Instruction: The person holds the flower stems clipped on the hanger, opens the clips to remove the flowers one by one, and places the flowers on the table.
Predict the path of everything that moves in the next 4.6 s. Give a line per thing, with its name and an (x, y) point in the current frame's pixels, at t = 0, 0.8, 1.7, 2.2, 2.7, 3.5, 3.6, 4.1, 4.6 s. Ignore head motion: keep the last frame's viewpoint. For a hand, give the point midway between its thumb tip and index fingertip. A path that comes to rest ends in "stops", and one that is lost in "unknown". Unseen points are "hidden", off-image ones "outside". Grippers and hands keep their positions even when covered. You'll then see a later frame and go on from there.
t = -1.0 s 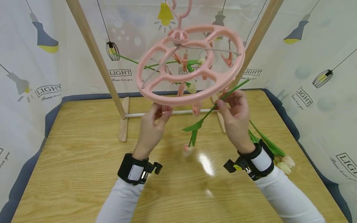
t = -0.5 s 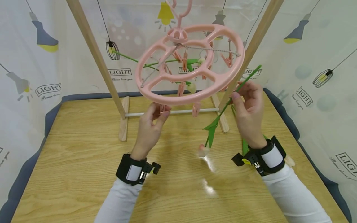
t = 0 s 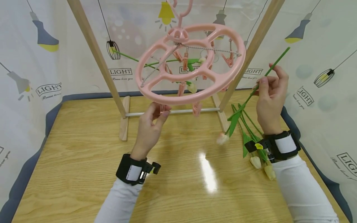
pale pink tulip: (249, 99) (276, 99) (283, 96) (274, 103) (267, 109) (261, 112) (260, 115) (257, 125) (256, 126)
right hand: (262, 74) (281, 69) (276, 93) (269, 103) (261, 107) (256, 111) (254, 113) (253, 121) (252, 125)

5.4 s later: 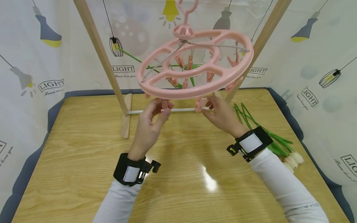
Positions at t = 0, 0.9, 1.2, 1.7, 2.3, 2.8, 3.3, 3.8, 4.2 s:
pink round clip hanger: (195, 64) (192, 64) (196, 63) (198, 64) (205, 62) (201, 64) (202, 64) (196, 61) (194, 59)
white tulip: (161, 73) (161, 73) (161, 73) (161, 73) (161, 73) (161, 73) (148, 91) (154, 101) (161, 110)
left hand: (171, 105) (159, 100) (141, 88) (157, 96) (170, 107) (155, 94) (158, 91) (162, 99) (171, 112)

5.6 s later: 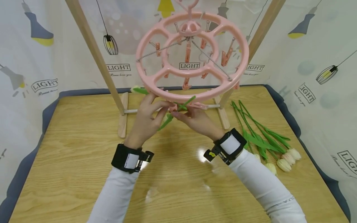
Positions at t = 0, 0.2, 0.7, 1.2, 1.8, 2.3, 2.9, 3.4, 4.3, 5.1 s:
pink round clip hanger: (192, 57) (191, 57) (193, 56) (190, 56) (191, 57) (188, 57) (183, 57) (186, 55) (187, 57) (182, 56)
white tulip: (173, 112) (176, 110) (181, 111) (182, 110) (182, 111) (181, 108) (183, 111) stops
left hand: (173, 106) (168, 105) (173, 106) (170, 108) (175, 101) (177, 103) (183, 109) (181, 110) (180, 108) (178, 106)
right hand: (172, 109) (172, 110) (174, 108) (174, 110) (175, 112) (178, 107) (192, 103) (207, 93) (199, 103) (198, 103)

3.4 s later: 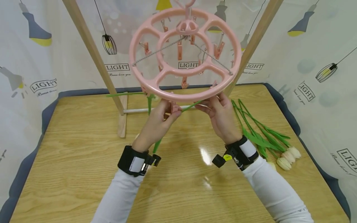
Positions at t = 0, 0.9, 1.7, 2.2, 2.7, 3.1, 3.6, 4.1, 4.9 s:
white tulip: (182, 110) (183, 111) (183, 111) (183, 111) (197, 116) (207, 115) (231, 108) (245, 103) (271, 99)
left hand: (180, 109) (179, 107) (178, 105) (176, 104) (176, 107) (175, 109) (173, 109) stops
right hand: (206, 92) (199, 102) (197, 102) (200, 100) (210, 99) (216, 96) (241, 85) (254, 77) (278, 69)

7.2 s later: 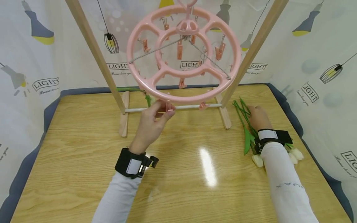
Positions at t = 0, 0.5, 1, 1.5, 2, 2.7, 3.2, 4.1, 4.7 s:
pink round clip hanger: (184, 53) (184, 53) (184, 54) (183, 55) (185, 55) (186, 54) (191, 53) (190, 50) (184, 53)
white tulip: (254, 121) (253, 121) (261, 127) stops
white tulip: (146, 95) (146, 95) (146, 95) (146, 95) (146, 95) (146, 95) (146, 95) (163, 107) (172, 110)
left hand: (175, 110) (176, 110) (173, 106) (169, 105) (169, 105) (176, 106) (155, 104) (160, 95) (170, 100)
right hand: (246, 111) (245, 114) (248, 110) (246, 113) (227, 120) (197, 98) (204, 102) (218, 92) (216, 89)

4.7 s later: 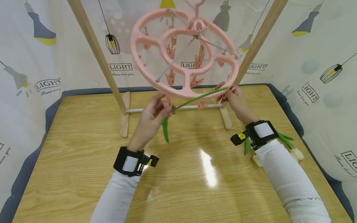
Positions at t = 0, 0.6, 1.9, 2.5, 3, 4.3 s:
white tulip: (176, 109) (182, 110) (191, 108) (189, 108) (187, 108) (191, 112)
left hand: (171, 101) (177, 106) (186, 107) (185, 106) (183, 106) (180, 103)
right hand: (217, 89) (206, 115) (212, 94) (213, 91) (207, 95) (209, 97)

